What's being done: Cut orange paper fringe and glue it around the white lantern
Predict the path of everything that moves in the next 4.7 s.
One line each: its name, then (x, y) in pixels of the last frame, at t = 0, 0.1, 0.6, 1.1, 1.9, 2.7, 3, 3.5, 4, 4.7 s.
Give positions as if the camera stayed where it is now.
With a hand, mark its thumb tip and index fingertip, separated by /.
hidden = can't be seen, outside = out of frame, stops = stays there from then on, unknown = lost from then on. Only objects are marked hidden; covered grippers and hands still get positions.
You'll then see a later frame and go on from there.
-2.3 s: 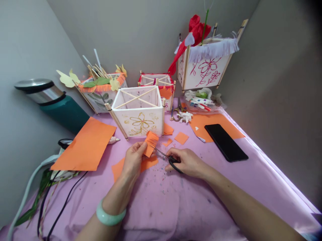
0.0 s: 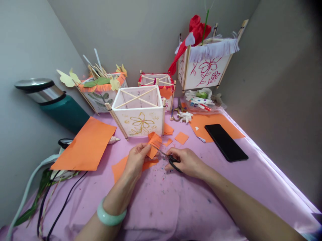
folded orange paper with fringe cuts: (154, 144) (154, 144) (149, 142) (151, 143) (152, 143) (153, 143) (154, 144) (150, 142) (147, 141) (152, 142)
left hand: (154, 145)/(154, 148) (154, 144)/(154, 148) (149, 142)/(150, 145) (150, 142)/(150, 146) (152, 143)/(153, 147) (152, 144)/(154, 147) (153, 144)/(154, 148) (148, 142)/(148, 145) (146, 140)/(147, 144) (150, 142)/(151, 146)

